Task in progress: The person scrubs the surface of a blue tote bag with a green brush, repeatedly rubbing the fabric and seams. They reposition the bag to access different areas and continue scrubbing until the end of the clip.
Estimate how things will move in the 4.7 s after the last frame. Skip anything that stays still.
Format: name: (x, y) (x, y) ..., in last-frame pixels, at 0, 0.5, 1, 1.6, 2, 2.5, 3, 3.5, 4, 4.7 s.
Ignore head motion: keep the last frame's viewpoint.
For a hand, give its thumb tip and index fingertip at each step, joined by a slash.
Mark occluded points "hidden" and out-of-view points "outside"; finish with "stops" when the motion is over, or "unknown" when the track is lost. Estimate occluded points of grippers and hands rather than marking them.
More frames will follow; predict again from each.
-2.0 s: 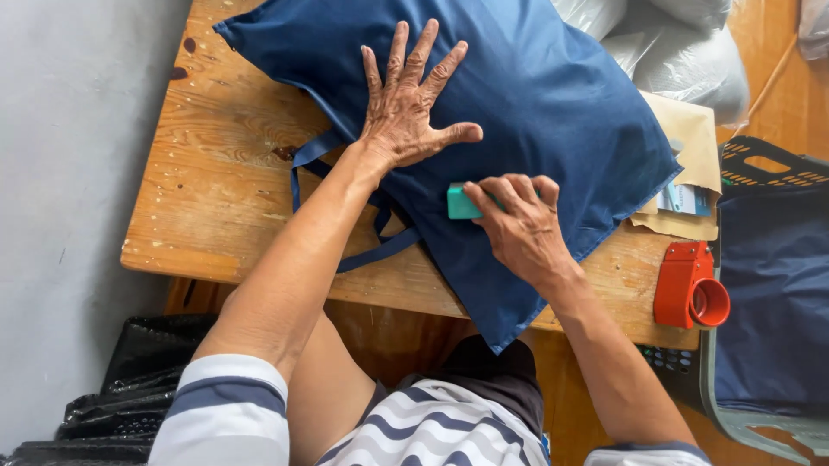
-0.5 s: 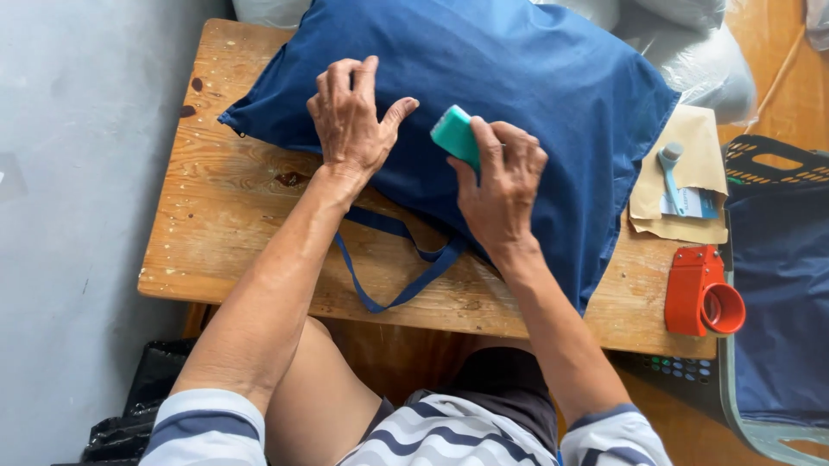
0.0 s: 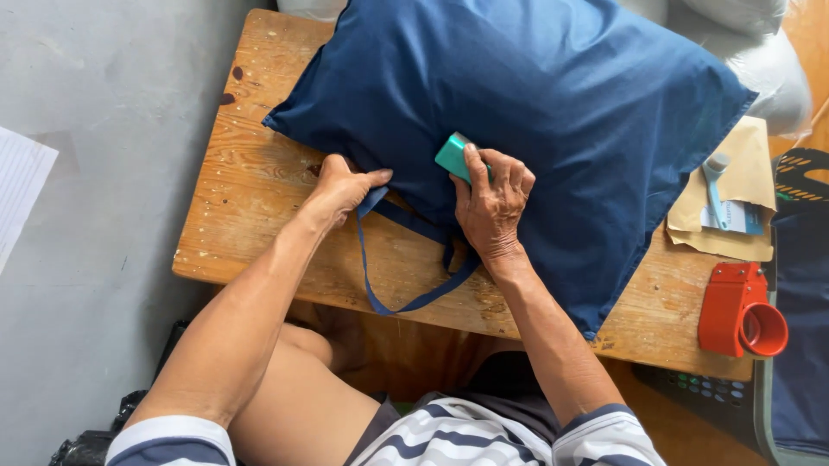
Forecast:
stuffed blue tote bag: (512, 116) (517, 116) (499, 114) (488, 136) (486, 130) (482, 133) (488, 143) stops
green block brush: (464, 160) (432, 210) (496, 183) (489, 293) (549, 216) (557, 329) (404, 179) (395, 205) (388, 226) (372, 189)
left hand: (392, 174)/(369, 173) (385, 201)/(362, 189) (385, 208)/(368, 195) (391, 236)/(375, 220) (405, 252)/(387, 238) (400, 251)/(384, 248) (421, 265)/(410, 265) (427, 224)/(420, 194) (452, 153)/(467, 140) (469, 86)/(467, 150)
right hand: (450, 169)/(467, 148) (426, 223)/(433, 197) (484, 199)/(498, 173) (484, 303)/(479, 275) (537, 230)/(547, 205) (556, 341)/(547, 313) (391, 199)/(406, 168) (399, 201)/(415, 181) (385, 244)/(386, 217) (355, 185)/(362, 182)

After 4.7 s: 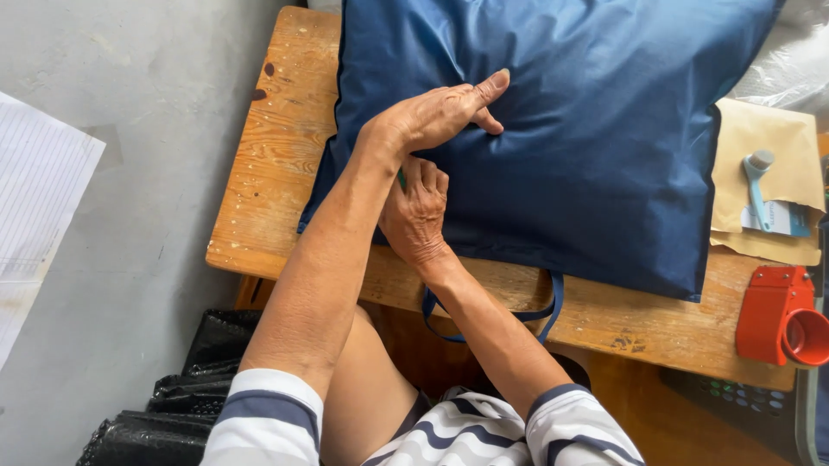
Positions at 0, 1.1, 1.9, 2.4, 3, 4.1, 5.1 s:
green block brush: (402, 179) hidden (426, 274) (503, 187) (492, 277) (601, 198) (681, 276)
left hand: (508, 71)/(499, 139) (505, 78)/(498, 135) (514, 103)/(497, 138) (518, 111)/(494, 126) (539, 139)/(545, 77) (548, 164)/(552, 79) (547, 164)/(551, 76)
right hand: (385, 175)/(391, 172) (355, 274)/(363, 263) (423, 288)/(420, 258) (492, 203)/(503, 173) (492, 286)/(483, 261) (580, 201)/(650, 176) (668, 268)/(705, 251)

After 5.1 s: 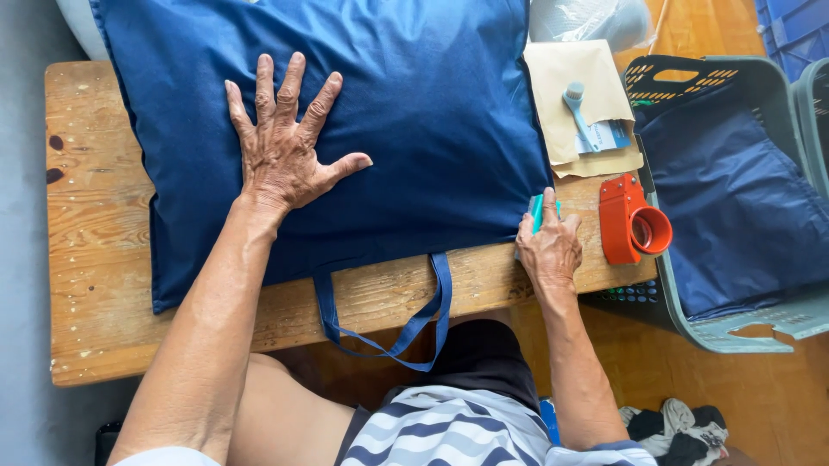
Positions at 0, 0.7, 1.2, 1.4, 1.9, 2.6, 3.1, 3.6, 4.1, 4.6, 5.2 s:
stuffed blue tote bag: (337, 129) (340, 132) (335, 131) (331, 128) (331, 140) (342, 138) (337, 143) (342, 142) (344, 145) (347, 146) (340, 139)
green block brush: (541, 216) (324, 113) (482, 124) (482, 92) (367, 53) (329, 28) (427, 24) (389, 107) (487, 125) (352, 172) (518, 169)
left hand: (370, 162)/(339, 76) (339, 162)/(299, 71) (376, 188)/(307, 67) (374, 175)/(306, 68) (373, 179)/(306, 74) (378, 183)/(310, 79) (378, 183)/(310, 78) (376, 196)/(307, 76) (378, 204)/(313, 76) (340, 133)/(308, 75) (356, 148)/(306, 73)
right hand: (528, 213)/(553, 187) (314, 135)/(303, 85) (473, 130)/(499, 93) (472, 99)/(504, 58) (358, 77)/(356, 17) (317, 58)/outside (416, 36)/outside (375, 123)/(384, 61) (472, 132)/(499, 94) (338, 190)/(347, 150) (500, 172)/(525, 146)

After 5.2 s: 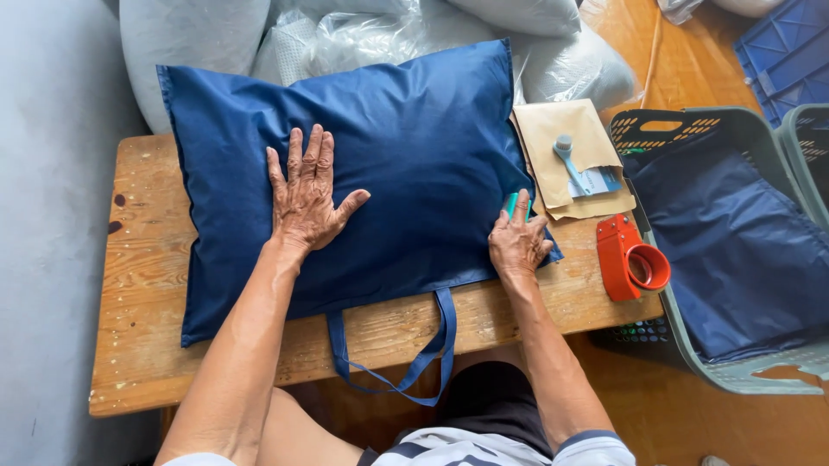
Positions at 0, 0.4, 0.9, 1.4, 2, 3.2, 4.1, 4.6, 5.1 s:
stuffed blue tote bag: (356, 188) (358, 191) (355, 201) (355, 175) (316, 164) (379, 202) (346, 163) (360, 173) (360, 173)
green block brush: (517, 211) (547, 255) (562, 321) (523, 293) (580, 189) (599, 164) stops
small light blue handled brush: (570, 163) (570, 163) (570, 163) (570, 163) (570, 163) (570, 163) (570, 163) (579, 154) (534, 257)
left hand: (370, 195)/(329, 135) (367, 195)/(329, 137) (393, 281)/(382, 180) (327, 242)/(357, 183) (246, 195)/(272, 153) (303, 228)/(341, 177) (311, 242)/(263, 217) unknown
right hand: (502, 214)/(523, 191) (532, 260)/(555, 233) (556, 315)/(595, 300) (516, 288)/(534, 270) (576, 187)/(602, 179) (418, 296)/(428, 300) (531, 216)/(527, 211) (566, 156)/(583, 159) (542, 272)/(536, 266)

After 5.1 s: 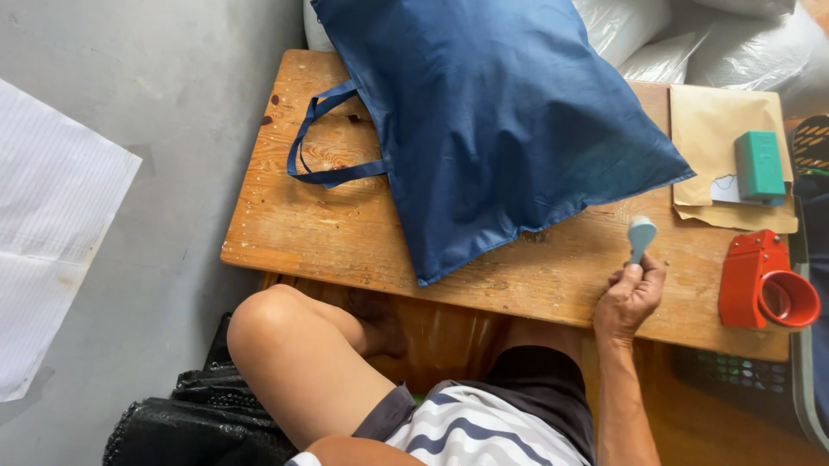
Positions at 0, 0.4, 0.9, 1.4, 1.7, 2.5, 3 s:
small light blue handled brush: (639, 246) (628, 247) (619, 246) (618, 242) (579, 254) (423, 302) (440, 294)
left hand: (556, 394)/(663, 441) (429, 272)/(442, 279) (426, 266)/(403, 263) (426, 269)/(425, 266) (432, 267)/(427, 268) (419, 268)/(417, 276) (415, 278)/(415, 275)
right hand: (643, 263)/(638, 256) (628, 260)/(650, 242) (623, 256)/(639, 237) (620, 253)/(636, 234) (581, 264)/(586, 242) (435, 303)/(427, 287) (454, 299)/(446, 281)

